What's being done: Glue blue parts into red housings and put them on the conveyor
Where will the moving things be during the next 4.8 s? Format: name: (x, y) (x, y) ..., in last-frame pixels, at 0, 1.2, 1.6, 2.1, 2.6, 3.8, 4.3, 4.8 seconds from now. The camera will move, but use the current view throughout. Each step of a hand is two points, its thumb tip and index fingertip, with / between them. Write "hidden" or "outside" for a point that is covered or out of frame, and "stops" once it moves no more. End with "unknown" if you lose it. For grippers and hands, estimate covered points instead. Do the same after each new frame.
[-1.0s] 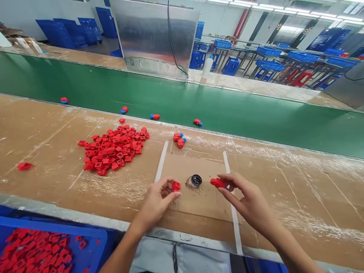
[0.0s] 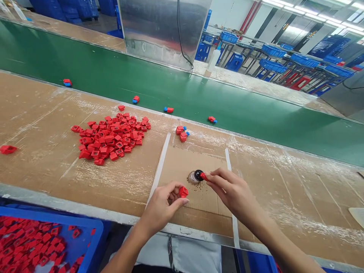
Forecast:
red and blue plastic part: (205, 177) (210, 175) (213, 177) (201, 195) (195, 202) hidden hidden hidden
red square housing: (183, 192) (189, 193) (191, 194) (191, 197) (189, 201) hidden hidden hidden
left hand: (188, 198)/(187, 194) (193, 201)/(190, 193) (195, 202)/(195, 194) (197, 204)/(196, 198) (193, 208)/(194, 207) unknown
right hand: (210, 180)/(205, 180) (212, 180)/(207, 174) (215, 182)/(211, 175) (204, 200)/(200, 192) (201, 206)/(195, 207) outside (287, 164)/(288, 162) (223, 123)/(224, 120)

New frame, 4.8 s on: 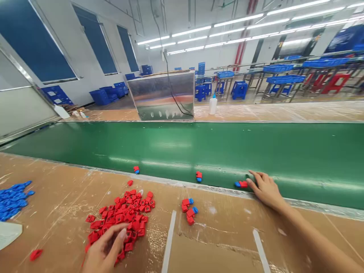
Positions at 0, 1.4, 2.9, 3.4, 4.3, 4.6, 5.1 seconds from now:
red and blue plastic part: (242, 184) (258, 244) outside stops
red and blue plastic part: (199, 176) (277, 261) stops
right hand: (248, 177)/(249, 170) (259, 251)/(251, 231) outside outside outside outside outside

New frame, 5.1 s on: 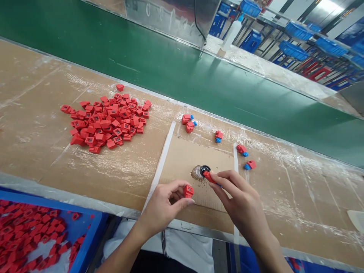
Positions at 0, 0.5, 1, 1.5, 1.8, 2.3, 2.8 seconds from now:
red and blue plastic part: (210, 177) (219, 173) (218, 171) (215, 186) (207, 195) (205, 197) (200, 200)
red square housing: (188, 191) (189, 190) (193, 192) (194, 195) (194, 196) (194, 197) (192, 200)
left hand: (194, 199)/(193, 195) (195, 199)/(195, 190) (199, 201)/(198, 192) (198, 204)/(199, 197) (199, 205)/(201, 193) (199, 206)/(202, 194) (195, 207)/(199, 207)
right hand: (215, 182)/(209, 178) (220, 179)/(218, 171) (221, 173)/(220, 167) (220, 190)/(216, 178) (211, 200)/(206, 187) (209, 203)/(203, 193) (206, 206)/(199, 206)

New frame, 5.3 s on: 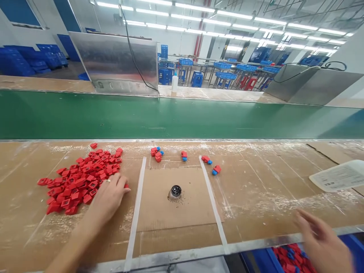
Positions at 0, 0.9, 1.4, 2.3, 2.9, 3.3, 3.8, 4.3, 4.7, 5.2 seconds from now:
red and blue plastic part: (217, 170) (215, 179) (187, 199) (180, 200) (176, 199) (177, 197) (179, 194) (180, 191) (178, 193) (170, 219)
red square housing: (126, 185) (149, 209) (163, 214) (164, 220) (164, 220) (165, 219) (165, 220) (166, 221) (168, 222) (171, 225)
left hand: (126, 186)/(125, 189) (152, 210)/(157, 204) (167, 221)/(166, 206) (168, 226)/(168, 217) (168, 225)/(168, 217) (168, 225)/(168, 217) (168, 225)/(168, 218) (170, 226)/(170, 219) (170, 226)/(172, 220) (173, 231)/(176, 221)
right hand: (294, 212)/(289, 209) (213, 180)/(214, 179) (192, 202)/(191, 197) (185, 202)/(183, 199) (183, 202)/(181, 200) unknown

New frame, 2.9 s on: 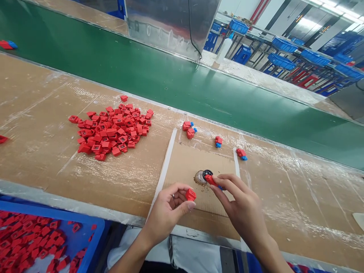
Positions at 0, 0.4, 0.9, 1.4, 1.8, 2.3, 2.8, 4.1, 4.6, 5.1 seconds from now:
red and blue plastic part: (212, 180) (214, 179) (216, 176) (221, 174) (222, 176) (208, 200) (202, 203) (199, 205) (200, 207) hidden
red square housing: (191, 195) (191, 195) (191, 195) (191, 196) (192, 198) (196, 202) (194, 203) (192, 205) (193, 206) hidden
left hand: (196, 202)/(194, 194) (196, 202)/(194, 193) (196, 202)/(194, 194) (197, 203)/(195, 195) (197, 203)/(196, 197) (199, 209)/(201, 200) (198, 211)/(201, 205) (195, 211)/(199, 210) (199, 219)/(200, 211) (133, 138)/(130, 132)

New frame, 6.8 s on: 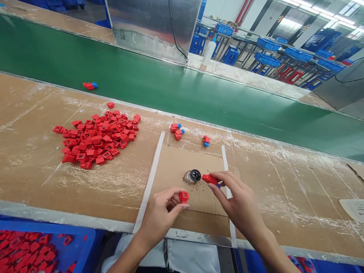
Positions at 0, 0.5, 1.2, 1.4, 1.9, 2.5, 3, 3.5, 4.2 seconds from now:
red and blue plastic part: (211, 180) (203, 180) (198, 181) (197, 180) (201, 179) (204, 187) (199, 196) (193, 201) (188, 206)
red square housing: (184, 196) (185, 200) (185, 200) (185, 201) (184, 200) (186, 202) (186, 202) (186, 203) (183, 206)
left hand: (188, 203)/(188, 197) (190, 207)/(189, 203) (190, 207)/(190, 203) (189, 208)/(190, 203) (190, 209)/(190, 206) (185, 209)/(192, 203) (186, 210)/(193, 203) (188, 210)/(196, 201) (185, 212)/(190, 214)
right hand: (211, 183)/(209, 176) (204, 184)/(201, 180) (201, 185)/(197, 182) (200, 185)/(197, 182) (202, 184)/(199, 179) (207, 187)/(204, 180) (203, 198)/(198, 190) (198, 205)/(193, 198) (196, 210)/(189, 211)

